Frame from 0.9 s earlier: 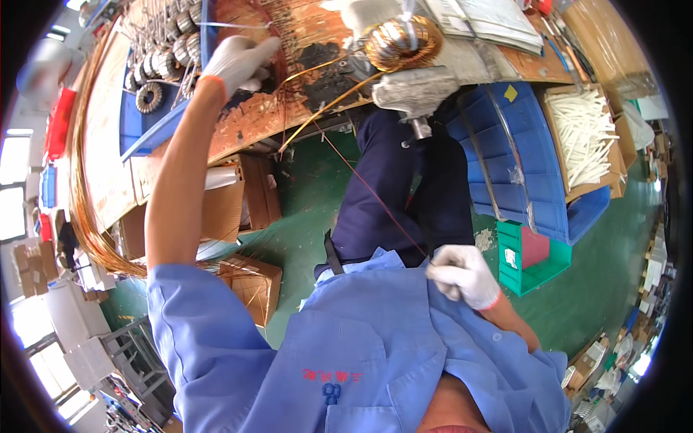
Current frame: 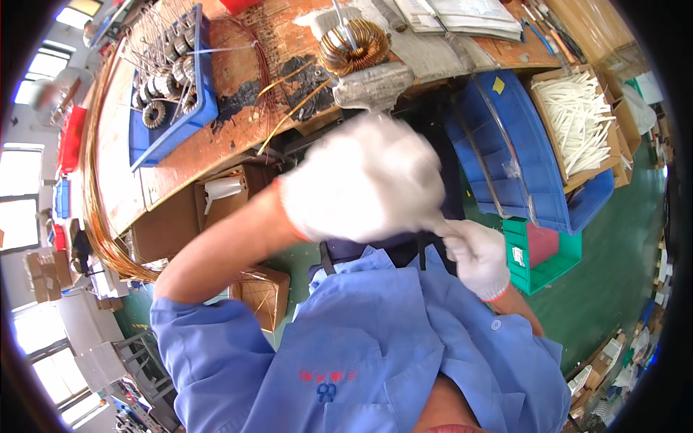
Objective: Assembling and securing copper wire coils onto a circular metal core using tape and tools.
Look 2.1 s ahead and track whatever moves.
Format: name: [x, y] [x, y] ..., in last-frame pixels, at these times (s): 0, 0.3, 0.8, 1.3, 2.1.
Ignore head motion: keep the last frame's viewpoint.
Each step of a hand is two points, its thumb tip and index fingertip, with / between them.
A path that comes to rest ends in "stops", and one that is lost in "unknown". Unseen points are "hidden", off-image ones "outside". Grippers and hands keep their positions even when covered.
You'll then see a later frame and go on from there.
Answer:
thin reddish copper wire: [421, 182] [448, 181] [437, 130] [439, 115] hidden
left hand: [410, 193]/[416, 179] [298, 65]/[293, 65] [277, 100]/[274, 96] [286, 75]/[263, 96] [335, 26]/[342, 44]
right hand: [447, 242]/[447, 223] [471, 222]/[460, 202] [462, 180]/[447, 164] [458, 165]/[440, 152] [383, 83]/[384, 105]

